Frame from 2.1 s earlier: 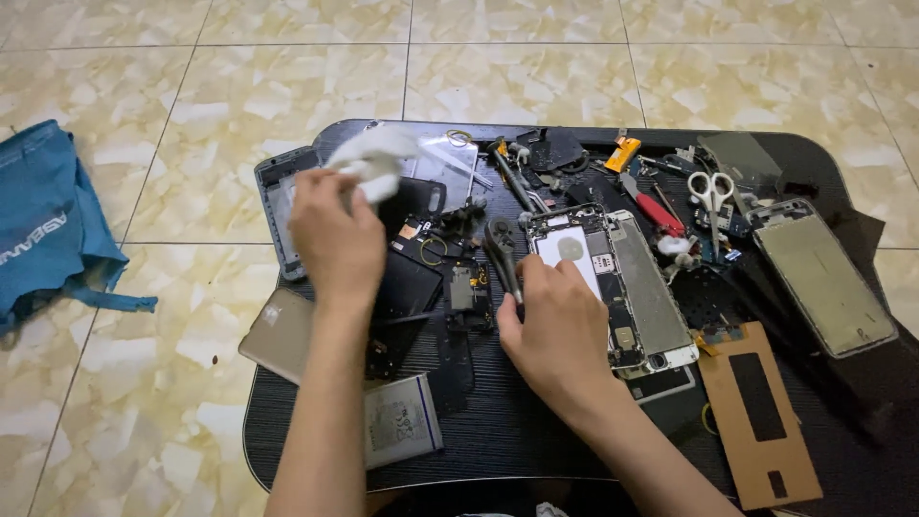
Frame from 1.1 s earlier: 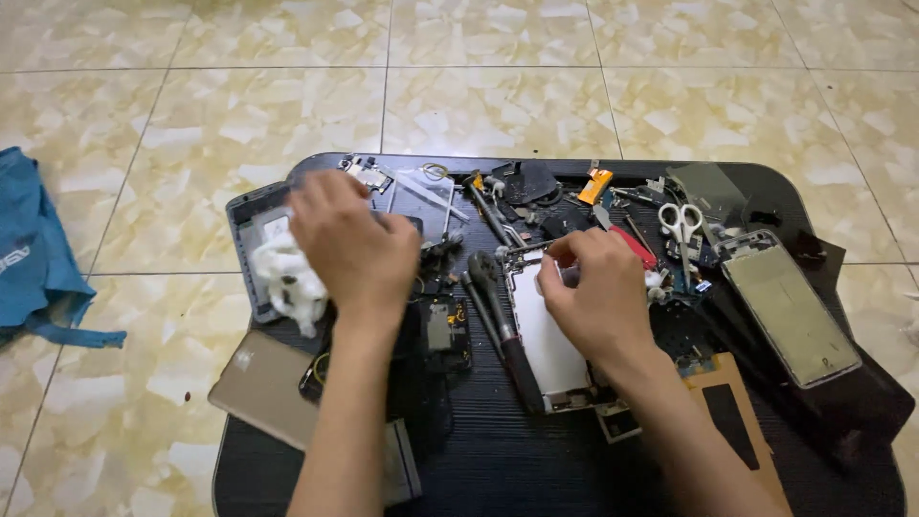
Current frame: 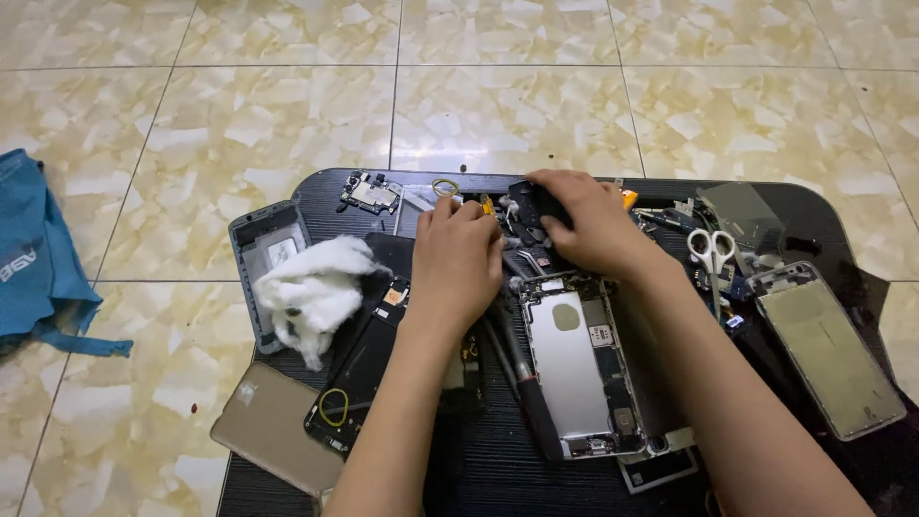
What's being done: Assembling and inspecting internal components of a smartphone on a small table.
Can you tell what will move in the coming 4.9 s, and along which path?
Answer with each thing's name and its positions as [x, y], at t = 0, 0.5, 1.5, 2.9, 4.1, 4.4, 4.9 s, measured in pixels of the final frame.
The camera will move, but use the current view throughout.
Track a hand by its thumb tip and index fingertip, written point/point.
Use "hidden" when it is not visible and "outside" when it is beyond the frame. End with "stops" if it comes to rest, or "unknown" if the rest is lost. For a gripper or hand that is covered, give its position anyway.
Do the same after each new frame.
dark translucent film sheet: [853, 293] [853, 293] [853, 293] [853, 293] [853, 293] [811, 278] [818, 260]
flat black plastic piece: [534, 205] [544, 237] [551, 249] [576, 247] stops
left hand: [498, 241]/[495, 245] [513, 237]/[515, 201] [520, 255]/[528, 248] [523, 238]/[530, 219] [686, 266]/[682, 264] [676, 253]/[671, 248] [684, 269]/[677, 275]
right hand: [545, 222]/[529, 181] [571, 244]/[554, 221] [595, 253]/[564, 248] [627, 264]/[609, 249] [825, 298]/[835, 268] [869, 285]/[867, 303] [888, 262]/[884, 270]

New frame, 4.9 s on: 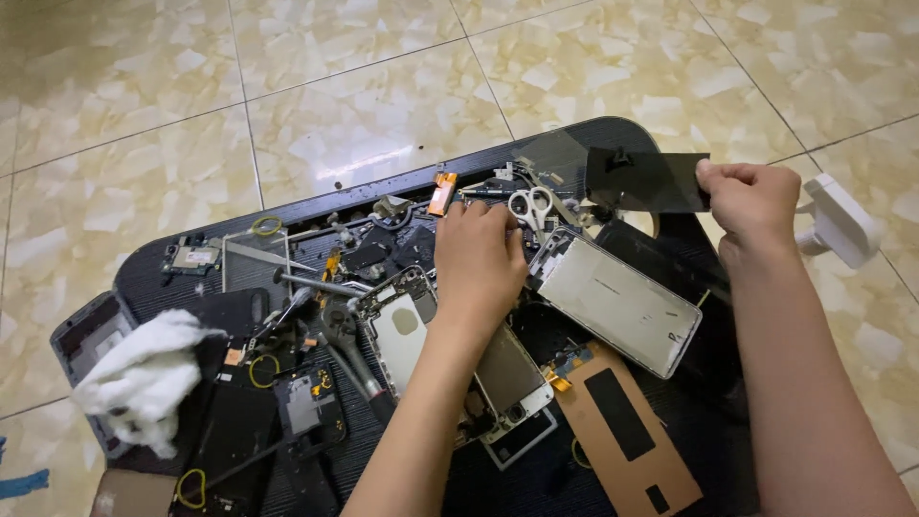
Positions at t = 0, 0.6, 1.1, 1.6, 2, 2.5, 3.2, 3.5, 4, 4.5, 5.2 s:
dark translucent film sheet: [646, 181] [654, 181] [687, 149] [664, 175] stops
phone frame with beige panel: [616, 302] [616, 302] [616, 302] [616, 302] [616, 302] [612, 297] [639, 286] [639, 287] [639, 282] [668, 276] [637, 298]
white-handled scissors: [533, 214] [533, 214] [533, 214] [533, 214] [533, 214] [522, 210] [505, 202] [431, 215] stops
orange flex cable: [442, 194] [442, 194] [442, 194] [442, 194] [442, 194] [442, 194] [421, 193] [407, 186] stops
left hand: [514, 233]/[512, 239] [548, 239]/[532, 258] [549, 247]/[538, 267] [548, 251]/[535, 277] [524, 217]/[518, 211] [522, 213]/[499, 197] [521, 219]/[511, 191] [542, 220]/[521, 220] [540, 202]/[512, 195] [517, 208]/[513, 203] [416, 209]/[410, 224]
right hand: [698, 165]/[698, 173] [711, 165]/[711, 177] [738, 151]/[744, 167] [713, 176]/[715, 196] [694, 165]/[696, 179] [579, 332]/[597, 234] [601, 301]/[648, 240] [600, 301]/[644, 240] [600, 298]/[646, 236] [623, 282]/[688, 237] [577, 263]/[595, 233]

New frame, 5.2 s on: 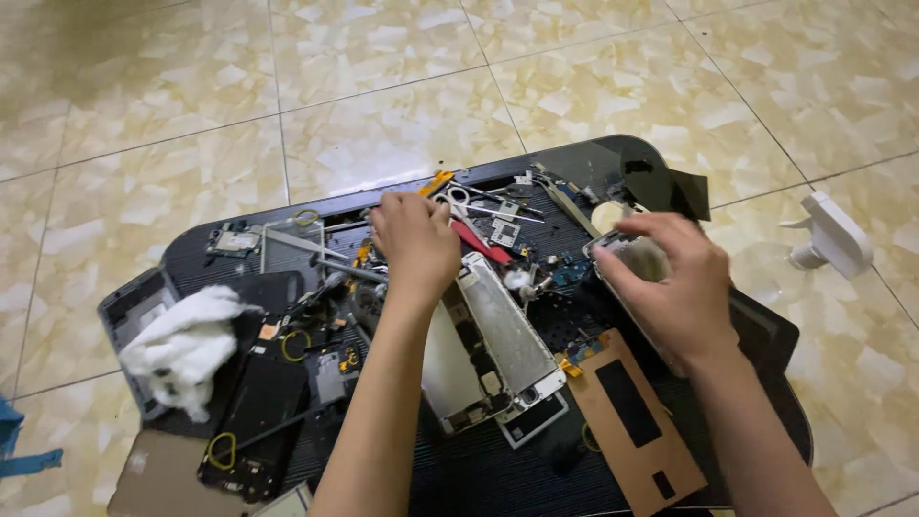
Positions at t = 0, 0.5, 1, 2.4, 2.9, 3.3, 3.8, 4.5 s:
open iPhone rear housing: [454, 359] [454, 359] [454, 359] [449, 336] [449, 339] [440, 342] [374, 315] [301, 328]
white iPhone screen assembly with metal backing: [508, 327] [508, 327] [508, 327] [508, 327] [508, 327] [503, 344] [486, 351] [428, 358]
phone frame with beige panel: [649, 287] [664, 311] stops
thin metal pick tool: hidden [461, 261] [446, 317] [605, 361] [578, 355] [553, 351] hidden hidden
left hand: [445, 206]/[438, 220] [434, 259]/[442, 271] [452, 308]/[448, 308] [412, 364]/[390, 323] [401, 352]/[396, 344] [404, 367]/[369, 327] [319, 316]/[324, 325] [258, 356]/[298, 375]
right hand: [594, 256]/[612, 229] [477, 268]/[477, 250] [463, 308]/[456, 306] [615, 322]/[608, 328] [581, 354]/[582, 342] [518, 381]/[554, 350] [520, 350]/[540, 342] [480, 341]/[489, 340]

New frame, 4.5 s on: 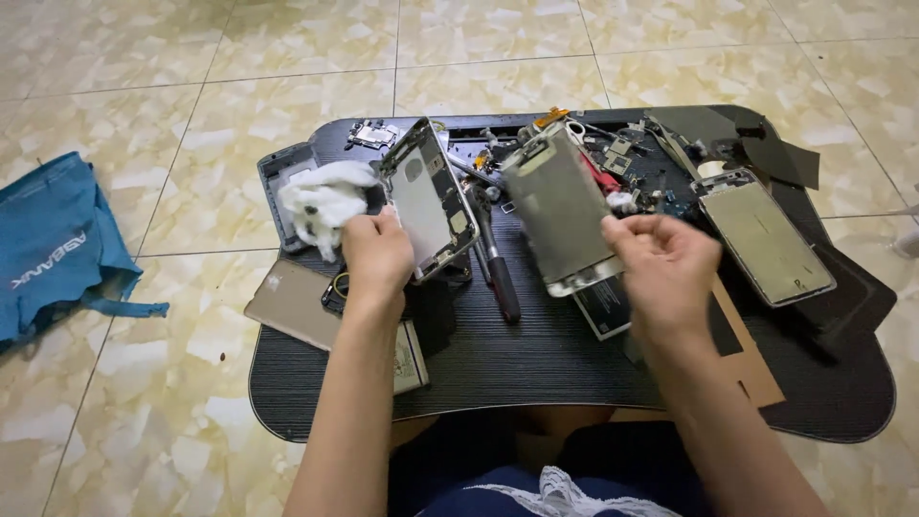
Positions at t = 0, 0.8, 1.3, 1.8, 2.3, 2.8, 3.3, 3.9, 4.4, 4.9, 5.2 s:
open iPhone rear housing: [428, 198] [520, 209] [519, 209] [527, 212] [539, 208] [531, 212] [551, 222] [549, 222] [539, 179] [554, 183] [573, 186]
white iPhone screen assembly with metal backing: [560, 208] [494, 210] stops
copper-backed display panel: [732, 345] [732, 345] [712, 331] [710, 331] [698, 253] [660, 216] stops
thin metal pick tool: hidden hidden hidden hidden hidden hidden hidden [567, 203] [556, 200] [542, 230] [552, 242]
left hand: [386, 216]/[411, 245] [476, 208]/[478, 232] [471, 206]/[479, 229] [479, 206]/[487, 227] [492, 196]/[497, 216] [482, 200]/[484, 220] [499, 202]/[502, 220] [501, 209]/[508, 205] [510, 210]/[510, 200] [523, 222]/[519, 210] [537, 230]/[539, 215]
right hand: [598, 217]/[604, 221] [646, 268]/[693, 287] [654, 307]/[731, 309] [666, 293]/[724, 297] [709, 203]/[752, 225] [670, 159]/[704, 177] [695, 135]/[662, 203] [579, 214]/[567, 220] [562, 189]/[559, 192] [550, 229]/[543, 227] [569, 245]/[560, 251]

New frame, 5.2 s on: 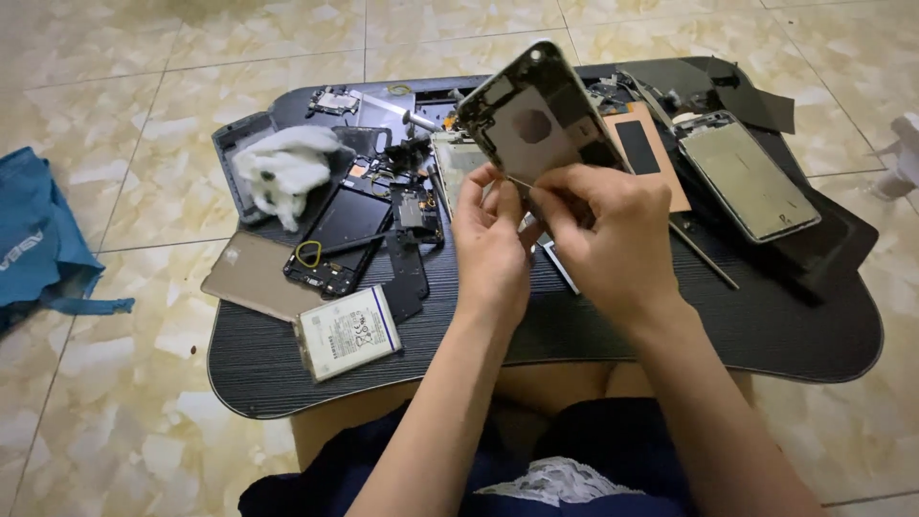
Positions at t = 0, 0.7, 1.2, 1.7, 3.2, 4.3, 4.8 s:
open iPhone rear housing: [543, 132] [527, 230] [534, 233] [535, 234] [532, 237] [530, 242] [529, 215]
thin metal pick tool: [520, 182] [521, 187] [521, 193] [524, 193] [521, 197] [518, 203] [621, 211]
left hand: [508, 182]/[509, 166] [484, 198]/[497, 192] [494, 201]/[501, 196] [497, 202]/[505, 196] [495, 201]/[505, 196] [493, 207]/[503, 203] [476, 196]/[486, 191]
right hand: [538, 184]/[530, 192] [538, 178]/[538, 179] [536, 190]/[533, 185] [539, 191]/[537, 184] [536, 190]/[537, 194] [528, 203]/[537, 206] [633, 175]/[633, 181]

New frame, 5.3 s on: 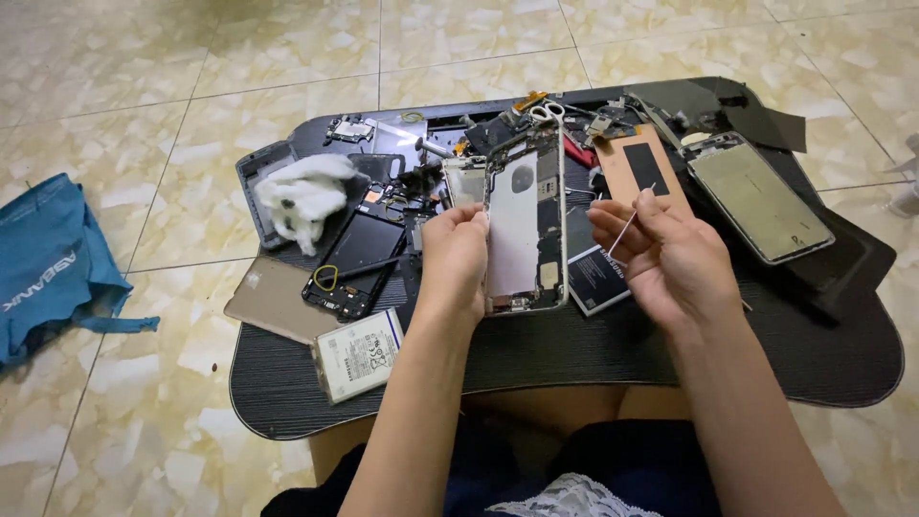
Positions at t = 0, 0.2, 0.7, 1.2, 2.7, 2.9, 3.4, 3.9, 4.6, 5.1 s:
open iPhone rear housing: [523, 218] [518, 216] [496, 222] [492, 221] [529, 215] [531, 216] [532, 216] [531, 217] [529, 227] [529, 227]
thin metal pick tool: [625, 228] [627, 228] [623, 226] [608, 210] [598, 209] [596, 210] [596, 210] [594, 211] [588, 211] [614, 213]
left hand: [479, 215]/[487, 209] [473, 210]/[491, 217] [468, 179]/[570, 213] [490, 184]/[570, 196] [481, 198]/[480, 194] [482, 199]/[481, 197] [482, 201]/[485, 198] [479, 203]/[482, 200] [478, 206]/[480, 204] [485, 209]/[486, 207]
right hand: [646, 192]/[639, 210] [653, 186]/[639, 205] [635, 185]/[628, 214] [642, 188]/[638, 211] [618, 214]/[607, 204] [618, 216]/[606, 204] [617, 215]/[605, 206] [614, 218]/[601, 208] [614, 225]/[597, 213] [626, 217]/[619, 208]

